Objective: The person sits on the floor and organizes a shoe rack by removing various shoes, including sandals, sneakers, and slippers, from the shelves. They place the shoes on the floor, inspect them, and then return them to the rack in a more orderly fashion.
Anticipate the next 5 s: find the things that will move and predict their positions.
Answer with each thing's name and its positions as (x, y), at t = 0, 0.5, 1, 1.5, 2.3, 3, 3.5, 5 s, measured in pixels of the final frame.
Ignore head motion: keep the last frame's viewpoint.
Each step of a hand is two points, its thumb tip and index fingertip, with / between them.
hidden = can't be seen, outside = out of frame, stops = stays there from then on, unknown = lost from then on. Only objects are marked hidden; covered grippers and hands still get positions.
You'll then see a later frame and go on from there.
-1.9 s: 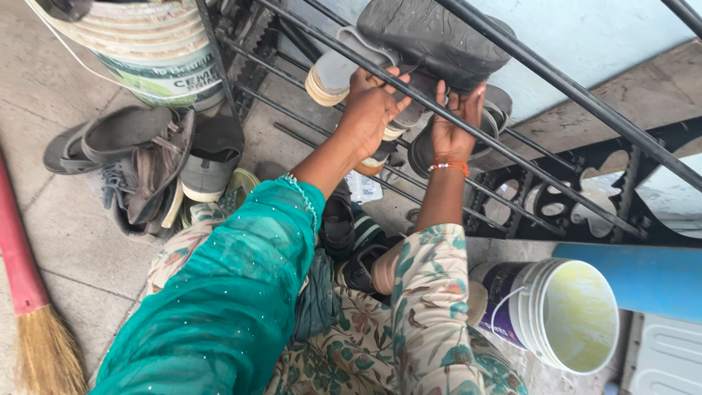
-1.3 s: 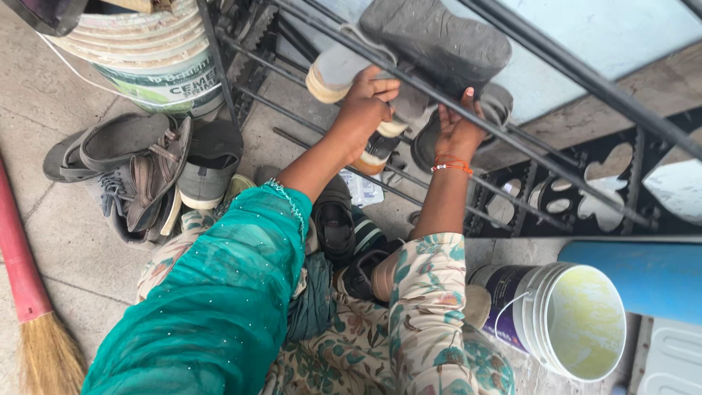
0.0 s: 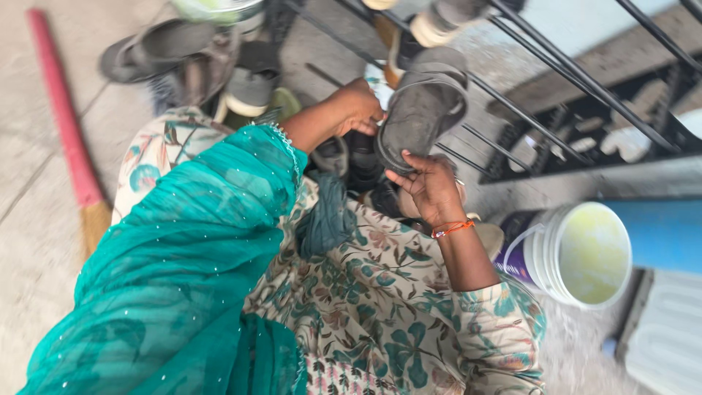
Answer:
dark grey slide sandal: (422, 110) (272, 95) (177, 46) (160, 51) stops
brown cross-strap sandal: (458, 11) (458, 11) (458, 11) (458, 11) (459, 35) (465, 41) (497, 51) (218, 61)
left hand: (389, 115)/(391, 104) (254, 73)/(242, 70) (229, 27)/(205, 4) (377, 68)/(364, 46) (424, 79)/(409, 64) (450, 86)/(421, 66) (450, 58)/(442, 63) (188, 1)/(191, 1)
right hand: (411, 153)/(405, 152) (281, 114)/(278, 112) (268, 108)/(267, 100) (462, 58)/(460, 59) (436, 67)/(466, 68) (455, 71)/(482, 67) (528, 90)/(520, 88) (245, 103)/(251, 91)

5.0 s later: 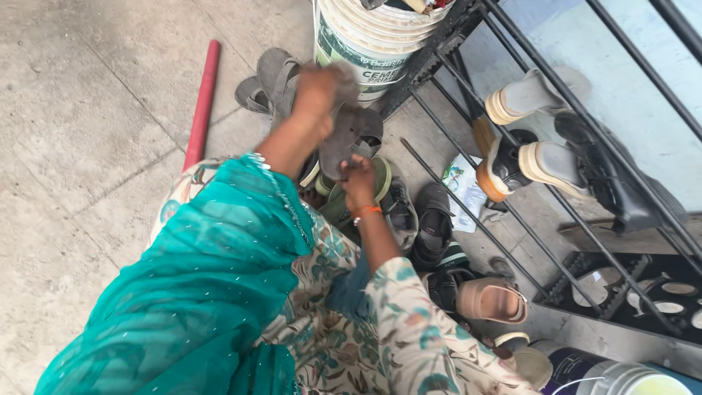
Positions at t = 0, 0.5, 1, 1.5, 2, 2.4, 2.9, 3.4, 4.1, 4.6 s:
brown cross-strap sandal: (341, 125) (321, 129) stops
black leather strap shoe: (614, 176) (614, 176) (610, 183) (592, 176) (566, 196) (523, 219) stops
light grey flip-flop with cream sole: (557, 167) (557, 167) (552, 166) (540, 158) (542, 162) (520, 199) (526, 213) (519, 220) stops
black sneaker with white and orange sole: (507, 165) (507, 165) (507, 165) (507, 165) (507, 165) (507, 165) (522, 167) (543, 173) (406, 184) (242, 108)
left hand: (337, 74)/(338, 74) (437, 98)/(440, 96) (557, 186)/(549, 186) (547, 208)/(540, 205) (551, 208)/(532, 182) (539, 203)/(524, 185) (501, 187)/(501, 186) (498, 188)/(496, 186) (394, 218)/(417, 199) (259, 103)/(256, 97)
right hand: (344, 161)/(352, 152) (419, 171)/(423, 156) (628, 226)/(615, 222) (593, 229)/(600, 231) (578, 263)/(557, 249) (591, 245)/(568, 249) (492, 199)/(519, 195) (467, 202)/(484, 191) (409, 212)/(415, 194) (303, 157)/(301, 136)

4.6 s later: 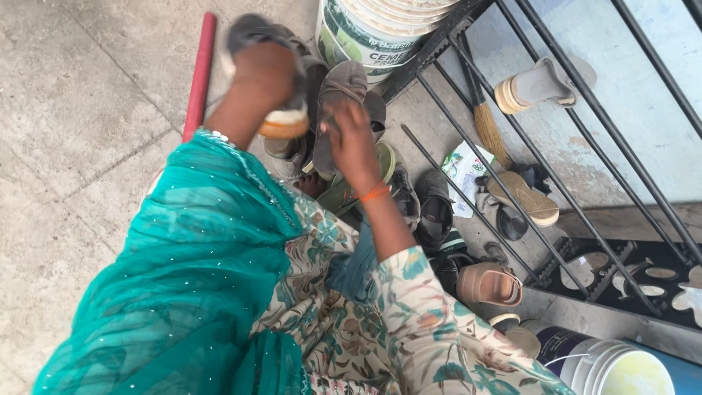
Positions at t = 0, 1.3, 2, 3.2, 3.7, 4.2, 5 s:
light grey flip-flop with cream sole: (523, 197) (523, 197) (523, 197) (523, 197) (523, 197) (531, 202) (417, 132)
black sneaker with white and orange sole: (269, 75) (211, 110) stops
light grey flip-flop with cream sole: (544, 83) (553, 88) (505, 123) (237, 100) stops
left hand: (282, 74)/(278, 68) (499, 149)/(506, 125) (459, 143)/(460, 108) (406, 117)/(395, 97) (474, 216)/(471, 208) (447, 209)/(441, 196) (398, 134)/(389, 107)
right hand: (327, 126)/(327, 105) (521, 99)/(497, 104) (483, 170)/(477, 169) (420, 191)/(414, 186) (569, 222)/(583, 239) (541, 209)/(570, 209) (394, 202)/(401, 182)

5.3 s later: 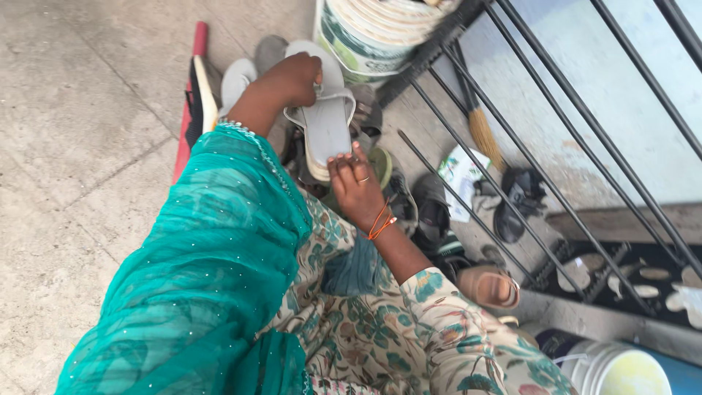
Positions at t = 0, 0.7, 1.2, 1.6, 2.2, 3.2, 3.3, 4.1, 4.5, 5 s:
light grey flip-flop with cream sole: (322, 110) (302, 122) (297, 107) (289, 110) (278, 97) stops
small crumpled grey rag: (486, 197) (486, 197) (486, 197) (486, 197) (486, 197) (483, 209) (482, 206) (409, 195) (406, 195) (411, 192)
left hand: (307, 98)/(314, 77) (294, 124)/(289, 106) (295, 92)/(276, 76) (313, 100)/(285, 97) (471, 221)/(462, 206) (432, 199)/(424, 183) (437, 201)/(435, 185) (428, 191)/(431, 185) (419, 195)/(423, 188) (427, 192)/(430, 184)
right hand: (338, 179)/(332, 159) (304, 188)/(304, 174) (297, 165)/(301, 158) (305, 185)/(296, 170) (463, 221)/(466, 221) (490, 209)/(499, 200) (488, 208)/(493, 194) (474, 194)/(486, 193) (507, 224)/(540, 248) (512, 217)/(513, 224)

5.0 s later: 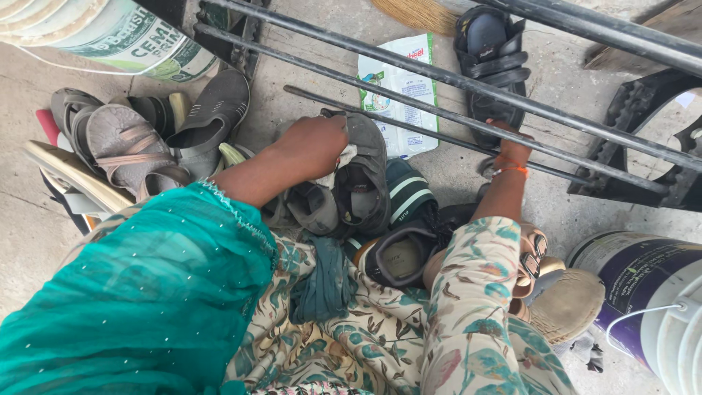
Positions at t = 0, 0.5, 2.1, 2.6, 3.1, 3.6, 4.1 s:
black leather strap shoe: (495, 77) (448, 153) (124, 152) (105, 163) (85, 175) stops
white and green plastic packet: (398, 95) (398, 95) (398, 95) (398, 95) (398, 95) (388, 111) (419, 123)
small crumpled grey rag: (341, 155) (360, 134) hidden outside outside hidden hidden
left hand: (332, 158)/(332, 144) (340, 144)/(343, 130) unknown
right hand: (484, 105)/(499, 110) (443, 165)/(447, 161) (178, 189)/(201, 183) (265, 165)/(259, 160) (389, 170)/(394, 159) (407, 147)/(436, 136) (444, 154)/(445, 158)

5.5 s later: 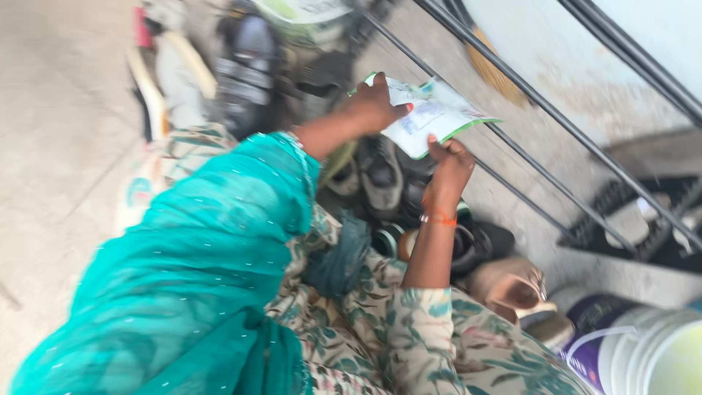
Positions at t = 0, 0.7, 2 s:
white and green plastic packet: (428, 116) outside hidden
left hand: (406, 109)/(376, 77) outside (555, 263)/(554, 245)
right hand: (432, 140)/(440, 155) (210, 51)/(218, 42) outside/(593, 382)

